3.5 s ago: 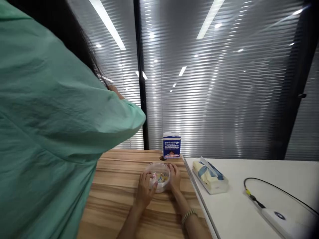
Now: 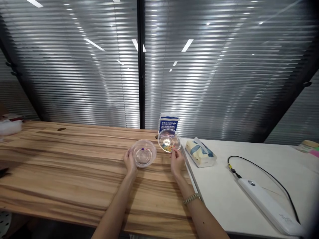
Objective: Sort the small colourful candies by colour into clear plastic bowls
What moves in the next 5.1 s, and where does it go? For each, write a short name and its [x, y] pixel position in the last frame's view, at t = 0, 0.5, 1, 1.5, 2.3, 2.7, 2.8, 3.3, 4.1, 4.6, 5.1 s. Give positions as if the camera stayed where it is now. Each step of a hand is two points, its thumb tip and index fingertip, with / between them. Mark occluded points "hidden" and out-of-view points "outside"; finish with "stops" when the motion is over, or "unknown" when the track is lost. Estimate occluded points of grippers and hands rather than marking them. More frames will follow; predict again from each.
clear plastic bowl of colourful candies: [169, 141] [171, 148] stops
small purple candy: [143, 149] [144, 152] [148, 151] hidden hidden [80, 150] [80, 150] [80, 150] hidden hidden hidden
left hand: [134, 150]/[133, 147] [133, 150]/[131, 149] [136, 149]/[136, 148] [146, 157]/[150, 154] [112, 148]/[105, 148] [135, 149]/[135, 147] [138, 152]/[138, 149] [135, 152]/[136, 151] [132, 149]/[136, 149] [135, 149]/[136, 146] [134, 149]/[136, 146]
right hand: [174, 151]/[172, 149] [168, 151]/[167, 147] [158, 155]/[156, 148] [154, 159]/[152, 150] [159, 154]/[161, 150] [159, 155]/[160, 150] [158, 154]/[160, 150] [158, 155]/[158, 150] [148, 163]/[158, 147] [152, 158]/[159, 147] [153, 157]/[159, 146]

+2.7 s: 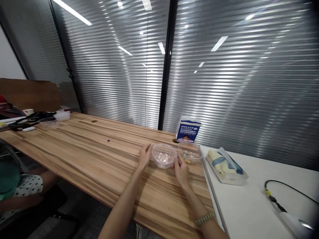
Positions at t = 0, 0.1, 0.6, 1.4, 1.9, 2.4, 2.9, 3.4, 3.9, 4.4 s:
empty clear plastic bowl: [163, 155] [163, 155] [163, 155] [162, 152] [163, 152] [163, 152] [162, 152] [163, 151] [181, 141] [173, 144]
empty clear plastic bowl: hidden hidden hidden hidden hidden hidden hidden hidden [157, 152] [147, 154]
empty clear plastic bowl: hidden hidden hidden hidden hidden hidden hidden hidden [157, 153] [147, 156]
left hand: [152, 146]/[152, 145] [154, 150]/[154, 147] [152, 149]/[152, 148] [150, 146]/[153, 147] [152, 146]/[153, 144] [151, 147]/[154, 144] [154, 146]/[153, 140] [153, 147]/[153, 139] [148, 150]/[147, 146] [140, 145]/[139, 144]
right hand: [175, 156]/[177, 152] [174, 156]/[176, 152] [174, 157]/[175, 152] [164, 162]/[175, 149] [168, 158]/[176, 149] [169, 158]/[176, 148] [169, 158]/[177, 147] [168, 159]/[176, 148] [178, 154]/[180, 153] [174, 155]/[174, 152]

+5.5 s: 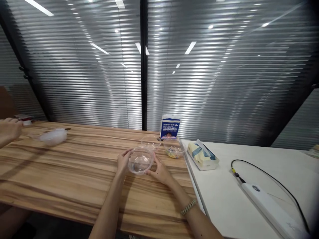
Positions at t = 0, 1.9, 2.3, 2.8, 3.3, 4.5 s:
empty clear plastic bowl: [141, 160] [144, 157] [147, 155] [146, 155] [142, 152] [122, 150]
empty clear plastic bowl: [141, 162] [144, 160] [146, 158] [146, 159] hidden [149, 160]
left hand: [133, 151]/[133, 150] [132, 150]/[136, 145] [135, 146]/[140, 146] [134, 146]/[137, 147] [132, 149]/[131, 145] [119, 153]/[117, 149]

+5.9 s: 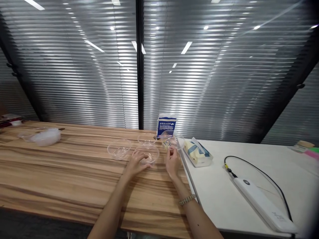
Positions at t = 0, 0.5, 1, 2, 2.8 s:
clear plastic bowl of colourful candies: [169, 141] [158, 140] [148, 146] [145, 148] [145, 149]
empty clear plastic bowl: [147, 155] [145, 149] hidden hidden hidden
left hand: [151, 165]/[150, 158] [139, 152]/[140, 144] [138, 149]/[135, 143] [145, 154]/[147, 152] [146, 153]/[147, 152]
right hand: [169, 149]/[169, 148] [159, 155]/[158, 151] [154, 157]/[154, 155] [155, 158]/[151, 156] [152, 160]/[148, 159]

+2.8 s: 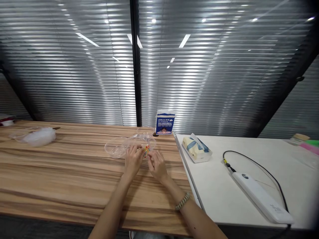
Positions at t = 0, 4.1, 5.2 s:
right hand: [149, 157]/[146, 156] [145, 155]/[143, 151] [145, 155]/[143, 150]

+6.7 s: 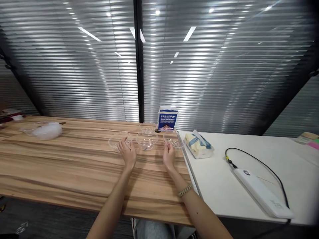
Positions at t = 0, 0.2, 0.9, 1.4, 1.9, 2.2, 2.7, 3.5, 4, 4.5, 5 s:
left hand: [131, 142]/[128, 137] [132, 142]/[130, 138] [144, 145]/[146, 143] [145, 146]/[147, 145] [147, 148]/[149, 147] [147, 148]/[149, 146] [146, 148]/[149, 146] [146, 148]/[149, 146] [147, 149]/[150, 148] [151, 151]/[151, 151] [148, 149]/[150, 149]
right hand: [166, 144]/[166, 140] [166, 144]/[164, 141] [174, 143]/[173, 141] [166, 149]/[163, 149] [164, 148]/[162, 148] [165, 148]/[162, 148] [154, 157]/[156, 157] [160, 147]/[159, 149] [176, 140]/[174, 138] [171, 142]/[170, 139] [168, 144]/[167, 140]

